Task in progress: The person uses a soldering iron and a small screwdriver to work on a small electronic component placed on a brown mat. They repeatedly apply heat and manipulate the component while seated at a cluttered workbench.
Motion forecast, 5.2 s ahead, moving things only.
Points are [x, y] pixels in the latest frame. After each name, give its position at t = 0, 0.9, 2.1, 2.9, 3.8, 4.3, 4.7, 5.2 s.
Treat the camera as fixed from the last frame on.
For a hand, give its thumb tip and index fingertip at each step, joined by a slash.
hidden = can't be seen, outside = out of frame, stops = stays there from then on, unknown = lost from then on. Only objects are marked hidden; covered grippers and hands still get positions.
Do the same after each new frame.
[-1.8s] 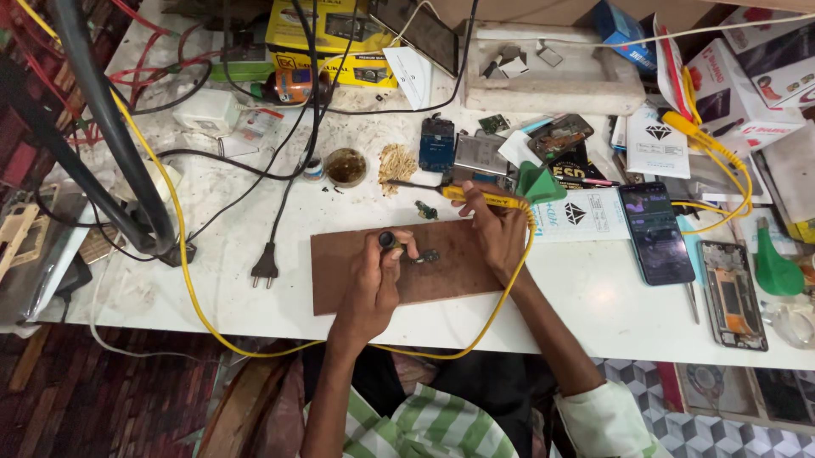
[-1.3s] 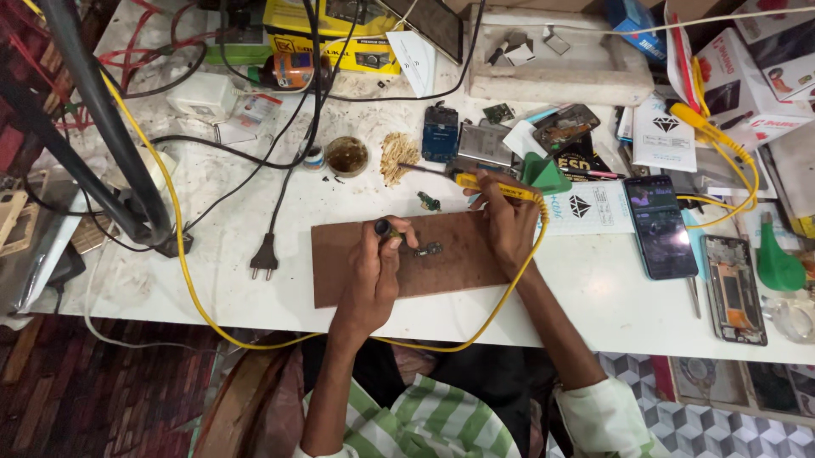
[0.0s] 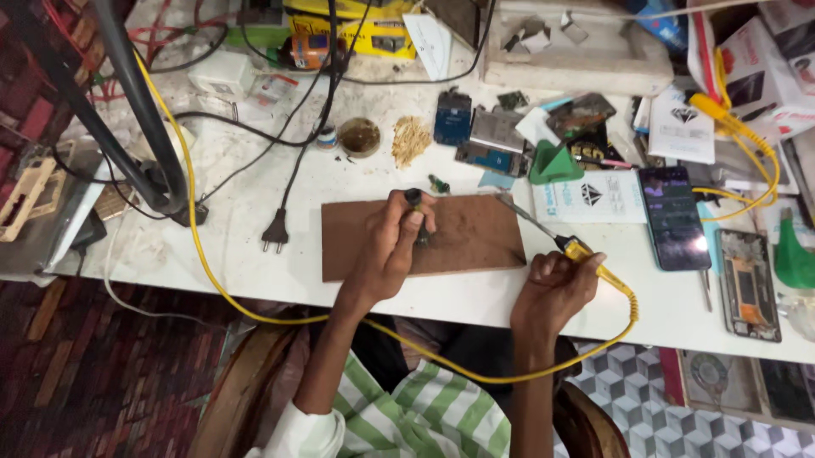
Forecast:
yellow soldering iron: [576, 251] [573, 248] [574, 245] [557, 258] [546, 258] [545, 259] [537, 268] [523, 254]
left hand: [415, 205]/[423, 198] [424, 199]/[432, 195] [433, 200]/[439, 198] [418, 202]/[427, 197] [425, 210]/[434, 207] [424, 215]/[433, 207] [417, 216]/[425, 208] [417, 208]/[426, 205]
right hand: [606, 256]/[576, 260] [602, 259]/[570, 254] [607, 252]/[575, 260] [583, 251]/[561, 262] [577, 247]/[556, 261] [572, 247]/[552, 261] [563, 255]/[546, 268] [522, 235]/[527, 254]

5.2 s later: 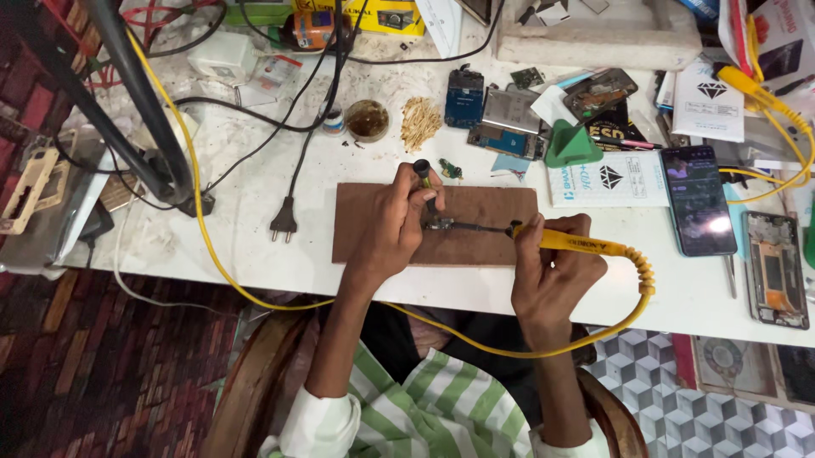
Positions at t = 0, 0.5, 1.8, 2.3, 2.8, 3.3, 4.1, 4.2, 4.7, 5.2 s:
yellow soldering iron: [535, 235] [523, 227] [489, 127] [492, 145] [497, 144] [502, 142] [579, 147] [596, 185] [601, 242] [579, 252]
small black and yellow screwdriver: [427, 191] [428, 197] [409, 189] [392, 184] [376, 185] [380, 183] [410, 197] [420, 199] [426, 196] [434, 199]
left hand: [422, 190]/[432, 186] [420, 200]/[433, 196] [413, 187]/[425, 190] [389, 178]/[405, 174] [370, 178]/[387, 173] [371, 180]/[386, 174] [404, 190]/[420, 186] [414, 189]/[429, 186] [427, 192]/[438, 190] [431, 197]/[444, 192]
right hand: [533, 215]/[539, 235] [518, 216]/[530, 228] [489, 130]/[488, 125] [507, 139]/[509, 151] [512, 137]/[508, 148] [516, 137]/[513, 148] [603, 155]/[583, 140] [613, 204]/[606, 178] [635, 258]/[609, 233] [608, 247]/[579, 250]

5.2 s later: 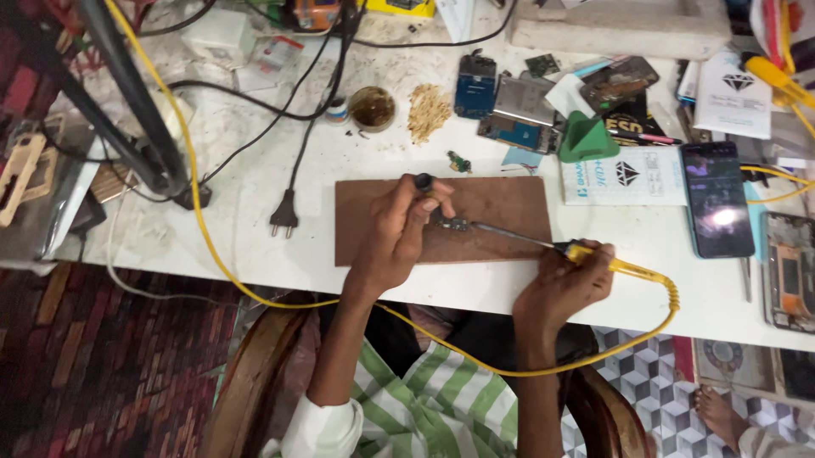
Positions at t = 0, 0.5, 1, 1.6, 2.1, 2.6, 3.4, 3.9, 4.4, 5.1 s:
small black and yellow screwdriver: [430, 200] [425, 196] [420, 200] [420, 197] [415, 198] [413, 195] [425, 202] [420, 199] [425, 206] [417, 199]
left hand: [427, 198]/[442, 192] [424, 197]/[436, 191] [426, 195]/[435, 190] [423, 197]/[434, 193] [417, 192]/[426, 189] [414, 189]/[425, 186] [427, 199]/[438, 196] [416, 194]/[430, 191] [424, 205]/[435, 201] [412, 191]/[424, 186]

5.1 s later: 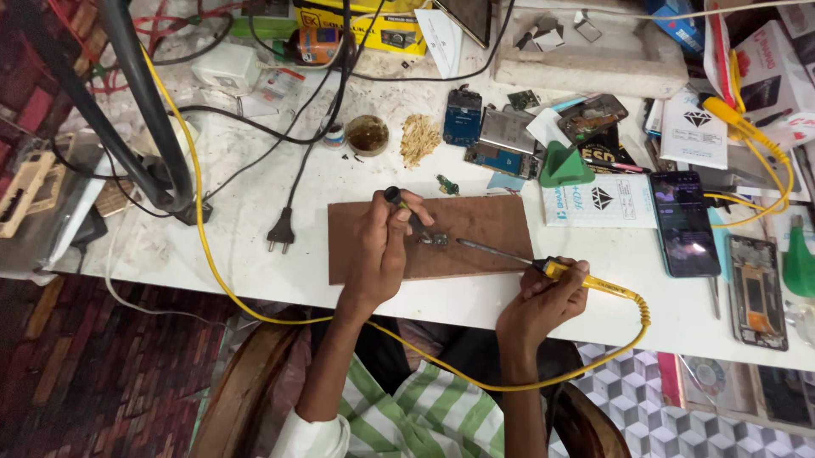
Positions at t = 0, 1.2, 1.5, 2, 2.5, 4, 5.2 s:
yellow soldering iron: [558, 271] [557, 269] [555, 264] [557, 269] [557, 270] [539, 268] [554, 262]
left hand: [404, 207]/[415, 204] [409, 213]/[418, 209] [411, 208]/[421, 206] [405, 207]/[419, 204] [417, 210]/[425, 209] [409, 229]/[429, 210] [402, 221]/[430, 183]
right hand: [586, 266]/[555, 270] [588, 266]/[554, 267] [587, 261]/[555, 264] [586, 264]/[556, 267] [588, 267]/[555, 269] [564, 259]/[540, 268] [582, 256]/[557, 267]

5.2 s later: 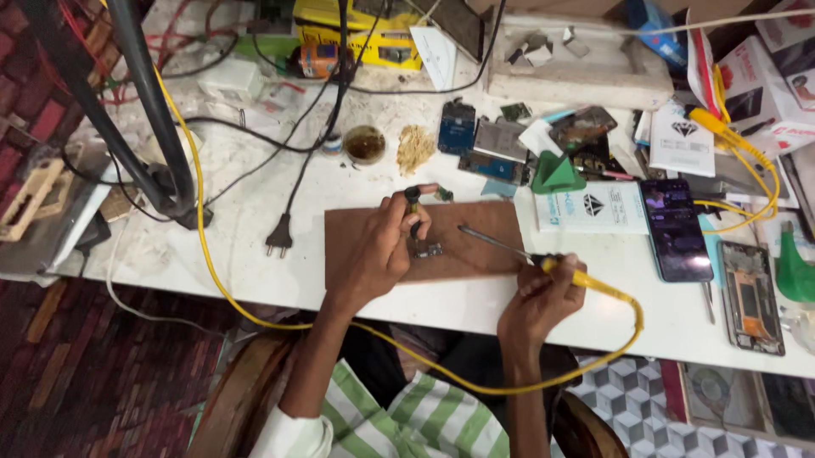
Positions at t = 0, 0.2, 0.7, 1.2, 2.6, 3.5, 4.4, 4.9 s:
yellow soldering iron: [553, 266] [551, 270] [547, 266] [557, 268] [537, 270] [534, 271] [537, 269] [514, 170]
left hand: [404, 226]/[431, 189] [405, 213]/[424, 190] [409, 223]/[433, 197] [403, 213]/[419, 195] [406, 229]/[425, 203] [414, 224]/[422, 213] stops
right hand: [580, 260]/[556, 271] [576, 261]/[551, 273] [569, 258]/[546, 276] [585, 262]/[559, 269] [560, 256]/[541, 271] [556, 257]/[536, 275] [561, 255]/[541, 270] [523, 159]/[516, 171]

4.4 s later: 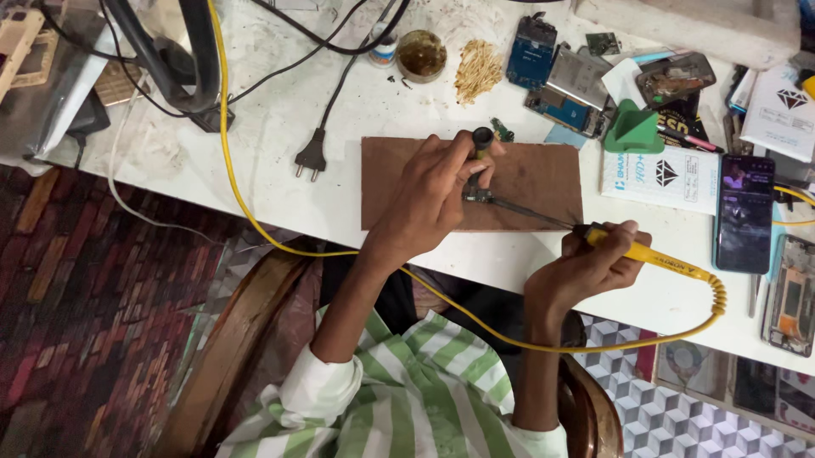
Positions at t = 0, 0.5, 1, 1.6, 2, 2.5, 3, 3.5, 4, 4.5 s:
yellow soldering iron: [601, 239] [607, 116] [572, 79] [560, 128] [564, 120] [556, 107] [559, 101] [559, 105] [557, 107] [632, 245]
small black and yellow screwdriver: [478, 156] [475, 160] [473, 169] [471, 160] [470, 158] [458, 154] [461, 155] stops
left hand: [467, 173]/[490, 150] [468, 167]/[491, 152] [471, 173]/[480, 171] [462, 166]/[473, 160] [464, 166]/[475, 160] [465, 152]/[473, 159] stops
right hand: [637, 228]/[605, 240] [625, 103]/[608, 119] [583, 72]/[565, 68] [582, 118]/[558, 121] [588, 112]/[568, 118] [578, 98]/[557, 100] [577, 96]/[556, 98] [575, 98]/[555, 95] [579, 97]/[557, 99] [683, 235]/[645, 241]

